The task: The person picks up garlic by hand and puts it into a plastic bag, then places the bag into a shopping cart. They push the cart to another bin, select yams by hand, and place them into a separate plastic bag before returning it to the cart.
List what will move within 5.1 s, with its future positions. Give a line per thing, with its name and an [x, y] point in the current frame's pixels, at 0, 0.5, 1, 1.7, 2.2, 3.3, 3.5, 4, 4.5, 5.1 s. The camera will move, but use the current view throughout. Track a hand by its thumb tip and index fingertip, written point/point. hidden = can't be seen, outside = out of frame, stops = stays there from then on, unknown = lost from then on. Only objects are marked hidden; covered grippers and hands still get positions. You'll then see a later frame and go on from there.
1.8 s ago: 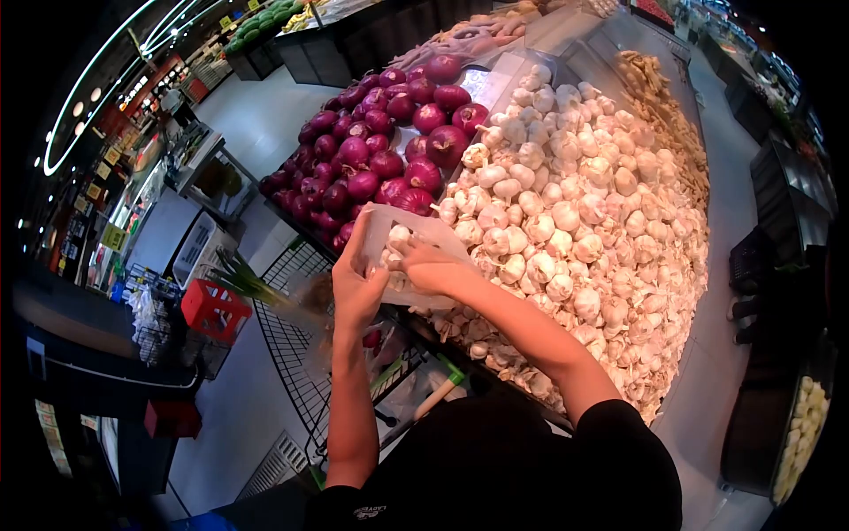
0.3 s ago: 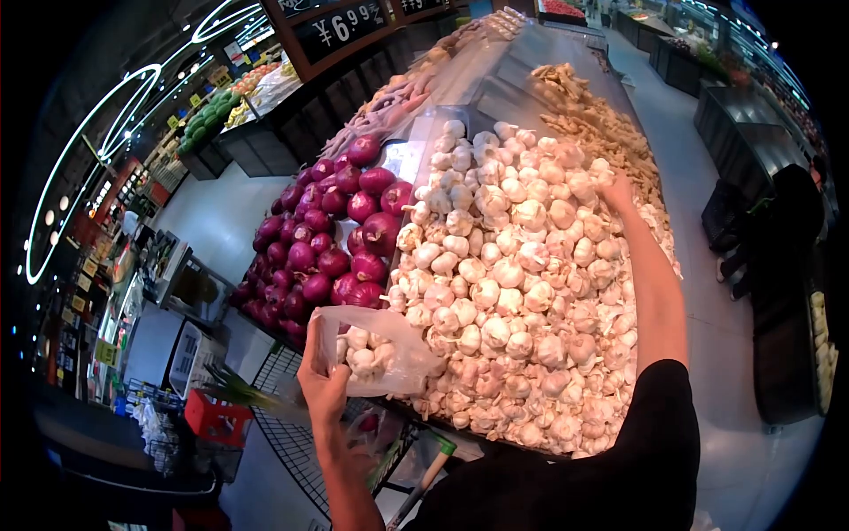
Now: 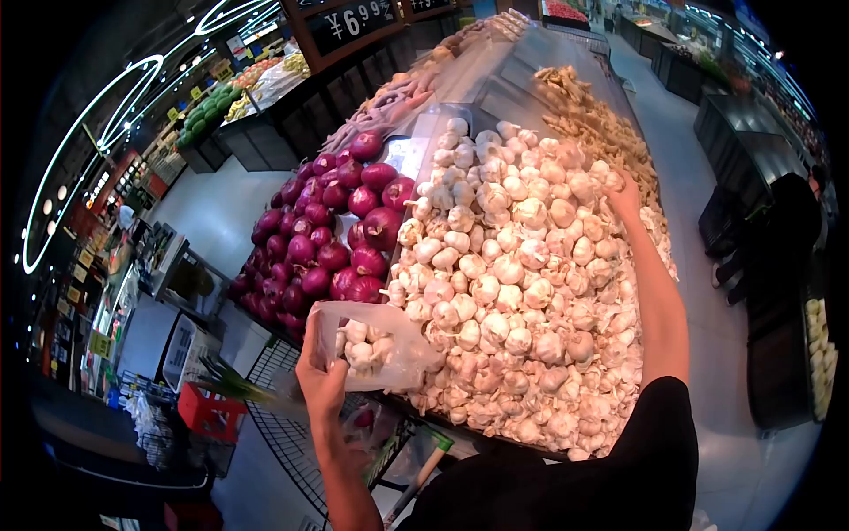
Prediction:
clear plastic bag of garlic: [369, 348] [367, 354] [353, 358] [359, 354] [368, 345] [371, 343] [366, 349] [344, 355] [353, 351] [367, 350]
white garlic bulb: [613, 181] [580, 229] [364, 363] [362, 346] hidden hidden hidden hidden hidden hidden
white garlic bulb: hidden hidden hidden hidden [622, 167] [600, 176] [554, 234] [353, 355] [355, 339] hidden
left hand: [342, 361]/[316, 310] [340, 362]/[315, 313] [337, 373]/[312, 322] [338, 369]/[311, 318] [340, 360]/[313, 307] [340, 356]/[317, 305] [338, 362]/[312, 311] [326, 374]/[306, 322] [337, 355]/[308, 311] [338, 359]/[316, 306]
right hand: [601, 188]/[615, 168] [608, 220]/[570, 214] [370, 386]/[351, 352] [384, 380]/[369, 368] [615, 163]/[619, 158] [621, 170]/[593, 162] [579, 229]/[546, 205] [358, 371]/[337, 340] [360, 335]/[343, 318] [536, 224]/[530, 220]

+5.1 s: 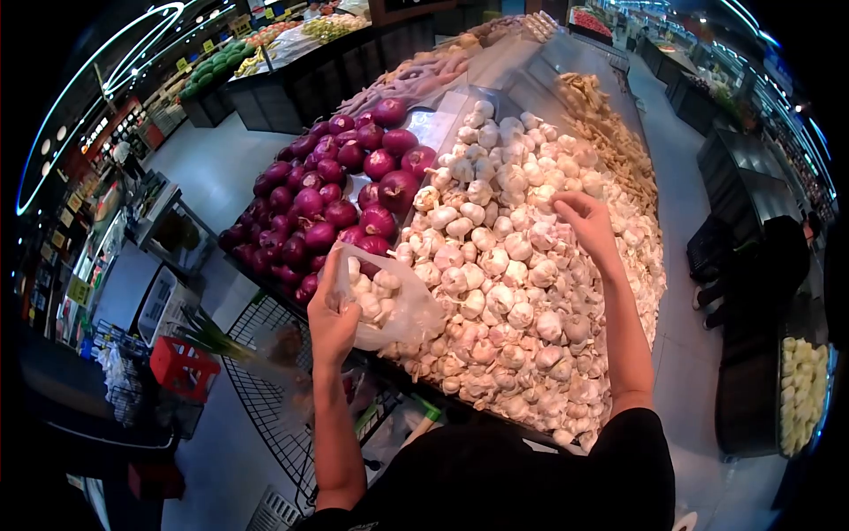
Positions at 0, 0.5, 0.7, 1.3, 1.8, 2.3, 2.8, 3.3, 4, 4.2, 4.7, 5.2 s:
white garlic bulb: hidden [535, 172] [535, 172] [546, 156] [505, 220] [365, 289] [371, 289] hidden hidden hidden hidden hidden
white garlic bulb: hidden hidden hidden hidden hidden hidden hidden hidden [588, 180] [595, 174] [596, 178] [558, 180]
right hand: [558, 204]/[552, 200] [566, 184]/[565, 176] [539, 179]/[540, 156] [534, 170]/[544, 146] [521, 214]/[496, 201] [368, 298]/[355, 275] [380, 309]/[370, 295] [498, 249]/[492, 240] [585, 192]/[590, 167] [585, 180]/[594, 162] [600, 182]/[595, 159] [555, 195]/[558, 161]

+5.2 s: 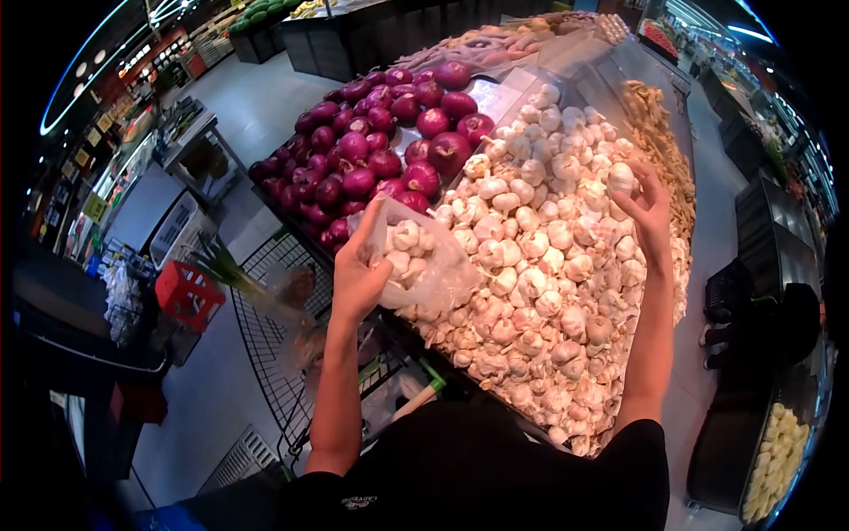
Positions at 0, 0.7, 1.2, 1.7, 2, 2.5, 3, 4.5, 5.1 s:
clear plastic bag of garlic: [417, 256] [407, 262] [410, 256] [375, 234] [339, 243] [293, 361] [283, 383] [215, 408] [270, 343]
wire shopping cart with green trim: [318, 325] [318, 325] [318, 325] [318, 325] [318, 325] [318, 325] [318, 325] [318, 325] [284, 343]
white garlic bulb: [621, 179] [387, 240] hidden hidden hidden hidden hidden hidden hidden
left hand: [387, 262]/[381, 203] [379, 260]/[369, 204] [373, 221]/[366, 194] [302, 179]/[306, 163] [243, 164]/[243, 143] [250, 287]/[252, 255] [316, 392]/[269, 382] [164, 381]/[199, 405] [242, 315]/[252, 326]
right hand: [616, 193]/[625, 161] [403, 249]/[380, 230] [466, 259]/[485, 235] [439, 199]/[436, 197] [392, 173]/[384, 170] [270, 304]/[270, 316] [263, 418]/[245, 419] [340, 414]/[334, 419] [376, 382]/[379, 379]

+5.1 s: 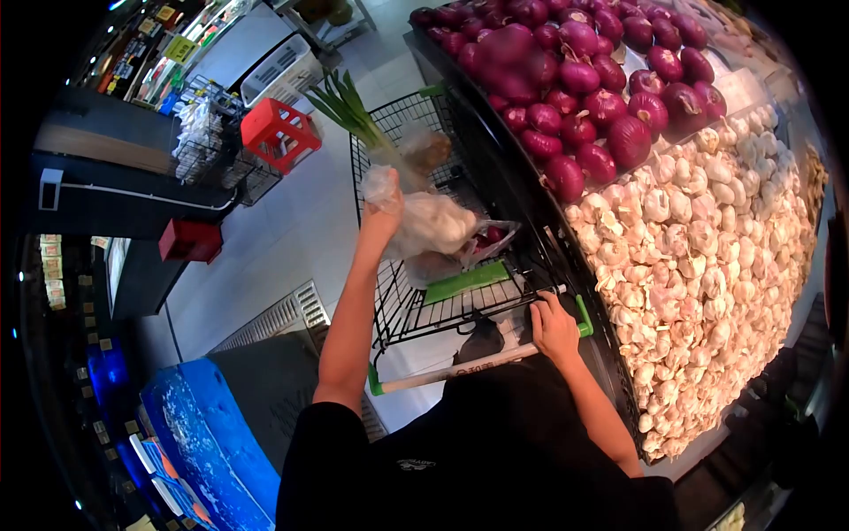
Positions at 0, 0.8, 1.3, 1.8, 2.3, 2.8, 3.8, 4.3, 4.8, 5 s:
clear plastic bag of garlic: [424, 220] [449, 190] [451, 198] [415, 132] stops
wire shopping cart with green trim: [435, 223] [439, 202] [444, 193] [448, 193] [460, 222] [472, 230] [361, 172] [337, 156] [325, 117] [325, 103]
left hand: [394, 175]/[397, 190] [447, 170]/[449, 164] [449, 176]/[452, 170] [453, 224]/[458, 209] [428, 264]/[427, 250] [409, 323]/[402, 313] [353, 245]/[353, 236] [314, 225]/[315, 216] [289, 196]/[291, 189] [284, 180]/[286, 174]
right hand: [535, 308]/[537, 305] [540, 304]/[543, 306] [539, 304]/[543, 309] [538, 304]/[544, 311] [536, 313]/[544, 320] [517, 305]/[527, 312] [455, 214]/[470, 219] [414, 207]/[428, 210] [365, 208]/[387, 205] [387, 198]/[394, 193]

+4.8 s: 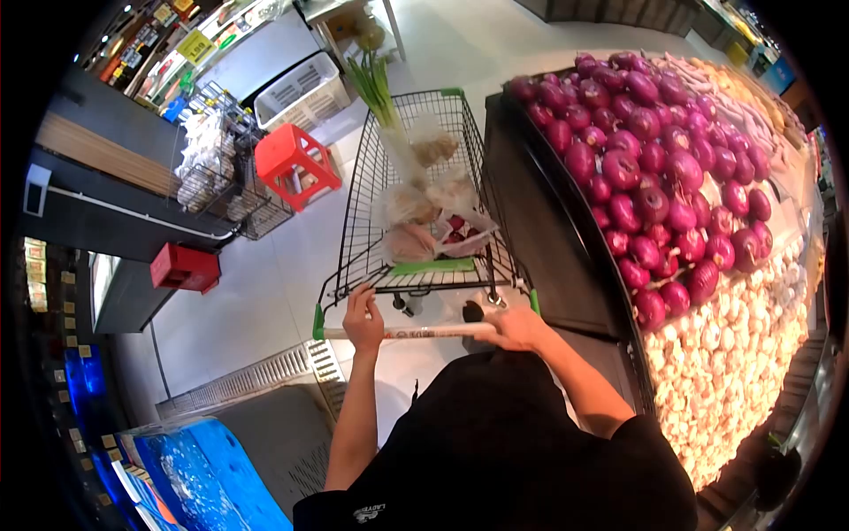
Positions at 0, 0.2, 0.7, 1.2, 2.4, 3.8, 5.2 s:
wire shopping cart with green trim: [424, 206] [416, 180] [400, 124] [400, 75] [469, 22] [559, 5] [625, 13]
left hand: [369, 297]/[373, 290] [358, 273]/[362, 266] [333, 195]/[338, 189] [332, 123]/[337, 119] [396, 35]/[400, 34] [510, 1]/[510, 4] [587, 1]/[586, 4]
right hand: [480, 336]/[494, 328] [488, 314]/[492, 307] [449, 247]/[454, 245] [418, 180]/[425, 180] [432, 79]/[436, 81] [549, 39]/[555, 40] [625, 36]/[627, 38]

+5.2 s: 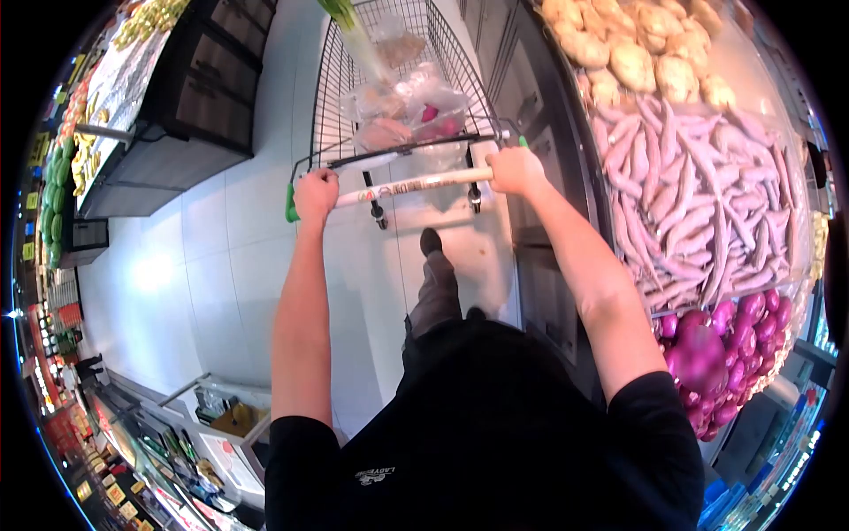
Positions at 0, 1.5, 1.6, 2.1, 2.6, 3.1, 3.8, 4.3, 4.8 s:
wire shopping cart with green trim: [398, 93] outside outside outside outside outside outside outside outside
left hand: [330, 173]/[330, 174] [337, 57]/[335, 76] [339, 56]/[335, 75] [344, 49]/[337, 68] [356, 43]/[347, 60] [357, 55]/[349, 65] [359, 51]/[351, 62] [360, 45]/[353, 55] [361, 41]/[354, 50]
right hand: [497, 178]/[498, 171] [474, 77]/[476, 71] [476, 73]/[477, 68] [479, 60]/[480, 57] [486, 58]/[486, 55] [485, 56]/[486, 54] [487, 55]/[486, 55] [486, 56]/[488, 54] [490, 47]/[487, 44]

